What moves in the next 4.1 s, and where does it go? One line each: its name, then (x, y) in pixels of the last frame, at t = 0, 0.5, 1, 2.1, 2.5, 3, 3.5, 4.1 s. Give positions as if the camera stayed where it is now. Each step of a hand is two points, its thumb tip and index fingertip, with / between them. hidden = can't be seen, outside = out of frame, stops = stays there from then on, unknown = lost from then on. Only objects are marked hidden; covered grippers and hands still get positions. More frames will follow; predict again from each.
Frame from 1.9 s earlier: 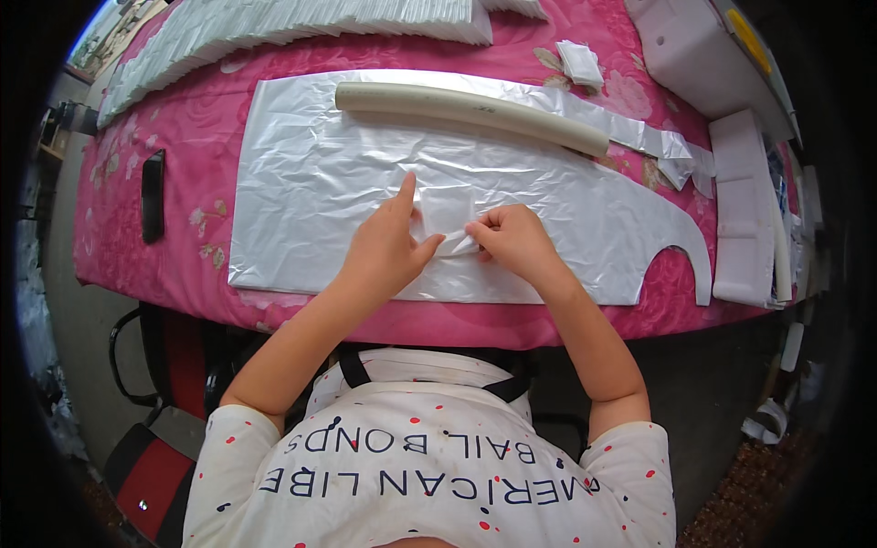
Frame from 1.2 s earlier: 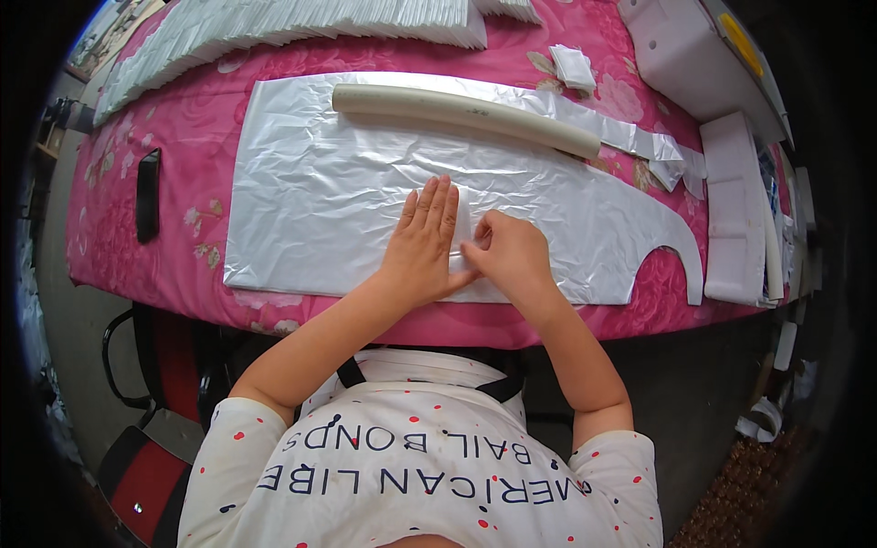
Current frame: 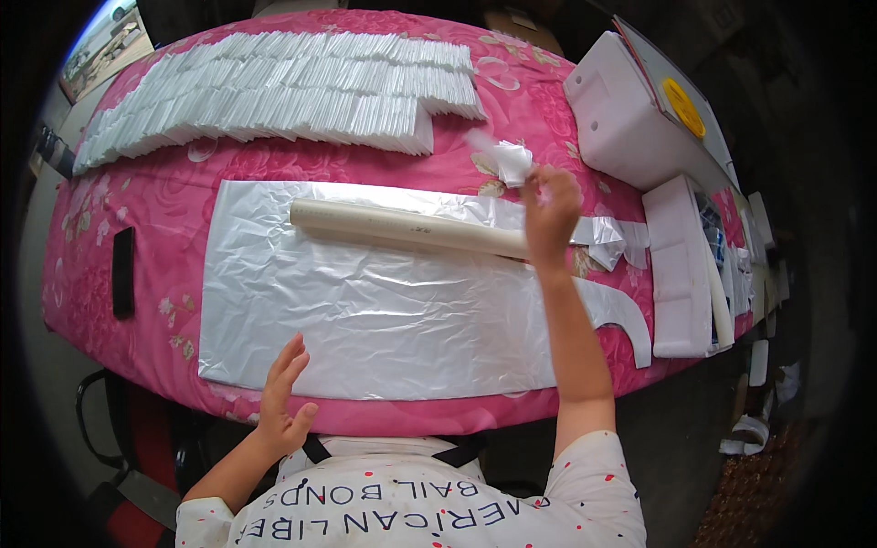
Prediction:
cream plastic pipe: (414, 227) (414, 227) (413, 282) (480, 328) (476, 330) (466, 326) (474, 331) (474, 330)
white plastic apron: (499, 155) (516, 159) stops
white plastic apron: (391, 295) (391, 295) (391, 295) (433, 309) (419, 310) (406, 299) (419, 293) (418, 287)
left hand: (317, 404)/(307, 353) (324, 402)/(325, 359) (395, 377)/(400, 323) (495, 391)/(509, 341) (406, 339)/(405, 329) (282, 287)/(292, 260) (452, 351)/(456, 305) (451, 354)/(457, 304)
right hand: (527, 178)/(533, 174) (527, 186)/(531, 173) (471, 362)/(479, 330) (588, 330)/(590, 328) (447, 410)/(451, 397) (454, 429)/(476, 422) (471, 408)/(483, 412) (557, 199)/(551, 192)

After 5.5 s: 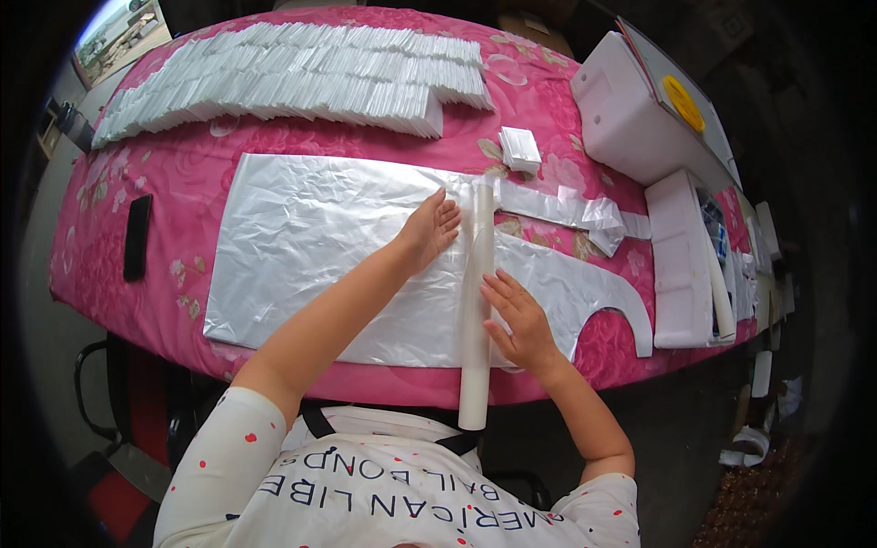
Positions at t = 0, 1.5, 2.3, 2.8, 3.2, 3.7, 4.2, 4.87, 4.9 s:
cream plastic pipe: (478, 301) (248, 277) (338, 314) (329, 341) (323, 359) (380, 392) (393, 300) (414, 288) (432, 280)
white plastic apron: (391, 247) (241, 228) (348, 289) (344, 315) (373, 296) (446, 282) (407, 263) (398, 254) (390, 293)
left hand: (440, 190)/(455, 201) (259, 381)/(243, 345) (305, 374)/(322, 385) (280, 406)/(310, 421) (276, 421)/(301, 426) (287, 425)/(289, 398) (372, 396)/(398, 351) (398, 416)/(407, 356) (398, 416)/(407, 356)
right hand: (485, 323)/(484, 288) (230, 246)/(253, 210) (350, 236)/(362, 232) (403, 230)/(401, 233) (437, 216)/(437, 221) (509, 201)/(508, 206) (447, 200)/(449, 207) (436, 311)/(430, 273) (447, 304)/(443, 266)

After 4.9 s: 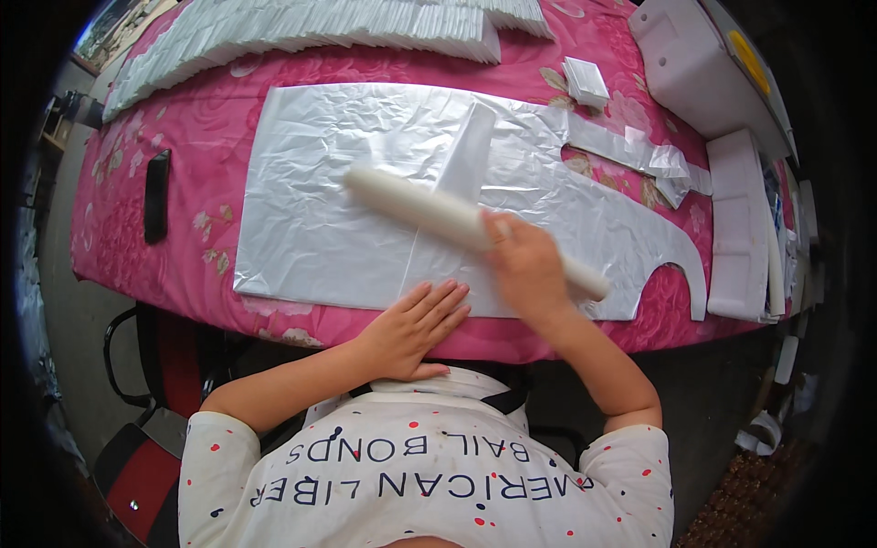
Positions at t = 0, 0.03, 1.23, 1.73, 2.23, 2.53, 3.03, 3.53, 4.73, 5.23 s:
cream plastic pipe: (476, 227) (495, 219) (482, 167) (482, 167) (482, 167) (482, 167) (506, 143) stops
white plastic apron: (455, 189) (446, 233) (451, 256) (447, 264) (455, 218) (455, 215) (458, 208) (458, 213) (446, 243) (457, 242)
left hand: (451, 370)/(463, 303) (451, 370)/(464, 304) (418, 360)/(448, 339) (410, 324)/(440, 283) (432, 267)/(422, 210) (455, 299)/(451, 240) (450, 281)/(452, 230) (438, 274)/(453, 235) (433, 258)/(412, 211) (446, 270)/(444, 208)
right hand: (497, 254)/(493, 211) (509, 246)/(507, 204) (502, 225)/(472, 193) (467, 298)/(452, 278) (468, 248)/(472, 256) (463, 256)/(471, 250) (543, 171)/(546, 134) (490, 244)/(469, 220) (468, 247)/(476, 264) (464, 242)/(475, 264)

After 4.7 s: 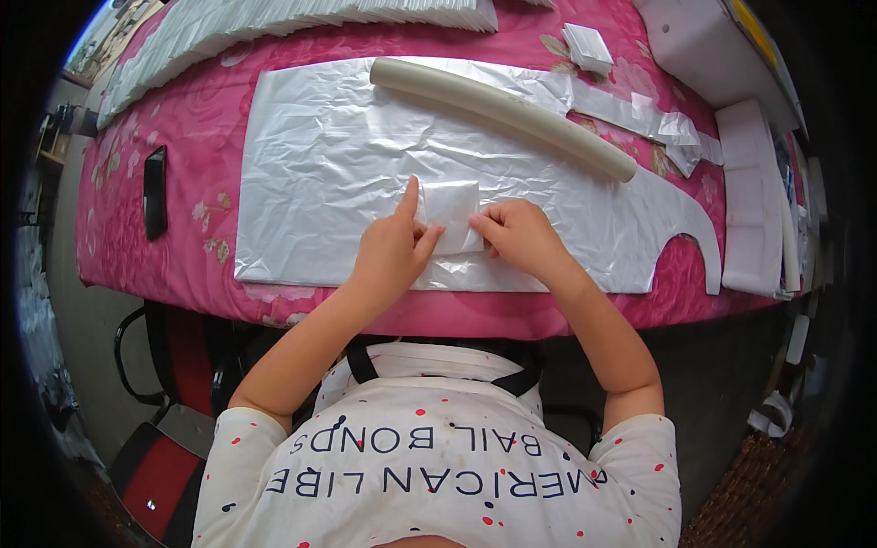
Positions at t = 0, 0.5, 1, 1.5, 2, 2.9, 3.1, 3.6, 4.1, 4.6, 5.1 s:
cream plastic pipe: (508, 112) (508, 112) (508, 112) (508, 112) (508, 112) (508, 112) (508, 112) (494, 110) (517, 197) (548, 208) (559, 211)
white plastic apron: (449, 216) (461, 215) (466, 213) (451, 212) (467, 178) (492, 124) (592, 40) stops
white plastic apron: (384, 171) (384, 171) (384, 171) (384, 171) (384, 171) (384, 171) (384, 171) (384, 171) (384, 171) (584, 200) (582, 203)
left hand: (437, 233)/(413, 186) (451, 245)/(445, 180) (484, 258)/(455, 180) (466, 255)/(429, 174) (330, 347)/(344, 331) (351, 326)/(352, 314) (364, 324)/(366, 311) (369, 314)/(373, 300) (517, 276)/(524, 205) (551, 284)/(567, 222) (563, 264)/(556, 223)
right hand: (473, 221)/(482, 238) (469, 215)/(481, 238) (469, 218)/(480, 239) (458, 228)/(475, 187) (377, 231)/(390, 169) (521, 131)/(519, 132) (601, 44)/(604, 45) (564, 146)/(575, 120) (559, 260)/(560, 225) (700, 252)/(705, 244) (568, 266)/(571, 257)

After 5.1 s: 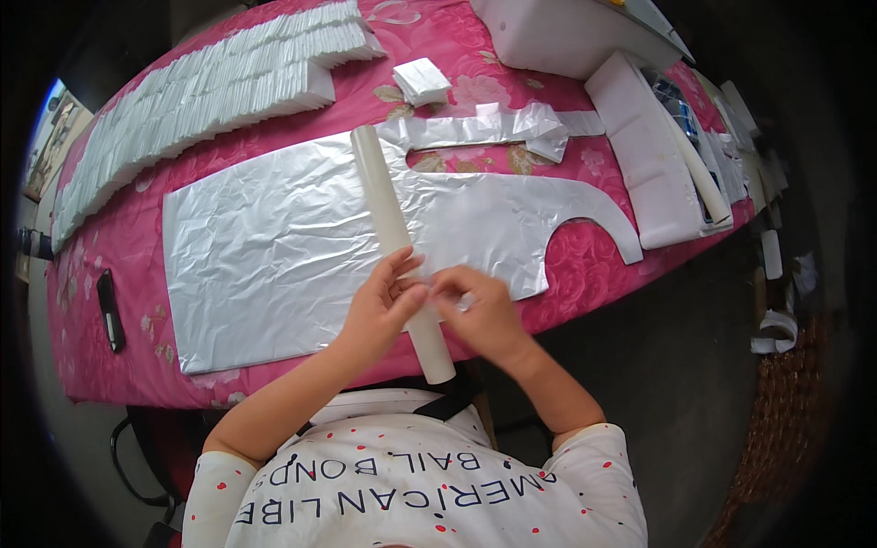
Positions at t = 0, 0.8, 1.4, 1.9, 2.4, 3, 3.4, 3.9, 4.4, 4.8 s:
white plastic apron: (370, 247) (340, 247) (344, 229) (345, 229) (326, 230) (295, 237) (300, 222) (295, 248) (292, 261) (293, 249)
left hand: (425, 297)/(418, 260) (261, 289)/(259, 254) (393, 288)/(384, 237) (393, 291)/(382, 241) (397, 290)/(386, 239) (406, 285)/(386, 237) (302, 285)/(266, 241) (280, 291)/(237, 259) (259, 293)/(238, 258) (255, 292)/(239, 265)
right hand: (434, 297)/(435, 287) (423, 369)/(446, 359) (413, 288)/(444, 307) (464, 107)/(446, 105) (443, 63)/(423, 59) (210, 301)/(196, 240) (248, 289)/(233, 217) (363, 192)/(380, 128) (295, 237)/(295, 220) (426, 159)/(421, 158)

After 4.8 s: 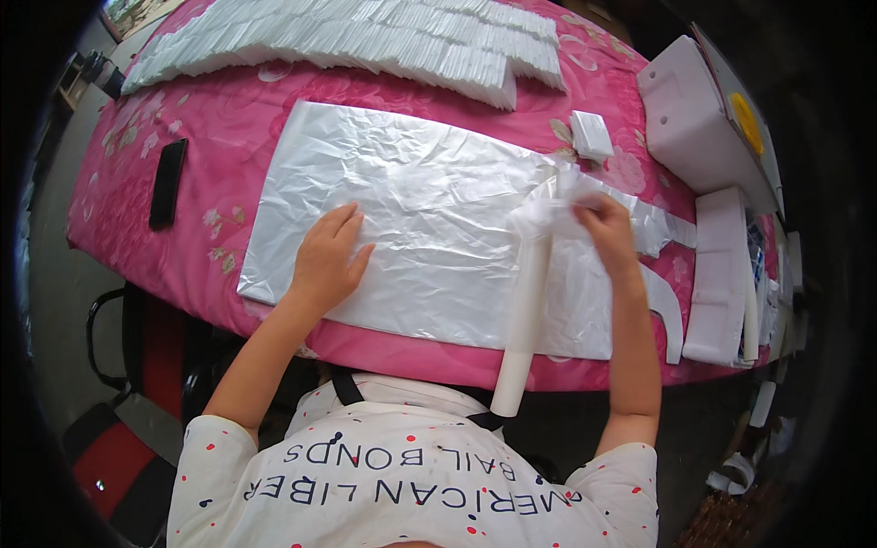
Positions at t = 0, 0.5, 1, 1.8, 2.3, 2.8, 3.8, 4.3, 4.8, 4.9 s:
cream plastic pipe: (530, 288) (530, 288) (530, 289) (355, 249) (291, 226) (292, 246) (354, 253) (375, 251) (371, 240) (362, 266)
white plastic apron: (438, 230) (424, 220) (461, 221) (363, 207) (302, 178) (295, 192) (368, 208) (388, 215) (384, 201) (383, 222)
left hand: (364, 247)/(358, 213) (524, 190)/(520, 171) (504, 161)/(519, 178) (235, 284)/(262, 268) (298, 333)/(257, 291) (267, 389)/(325, 343) (332, 388)/(371, 356) (309, 344)/(376, 401) (334, 292)/(360, 306) (330, 311)/(346, 331)
right hand: (575, 208)/(572, 205) (691, 256)/(708, 251) (529, 342)/(540, 289) (368, 286)/(360, 233) (260, 238)/(256, 194) (295, 192)/(273, 185) (360, 297)/(343, 271) (377, 366)/(329, 309) (341, 333)/(349, 319) (369, 338)/(362, 327)

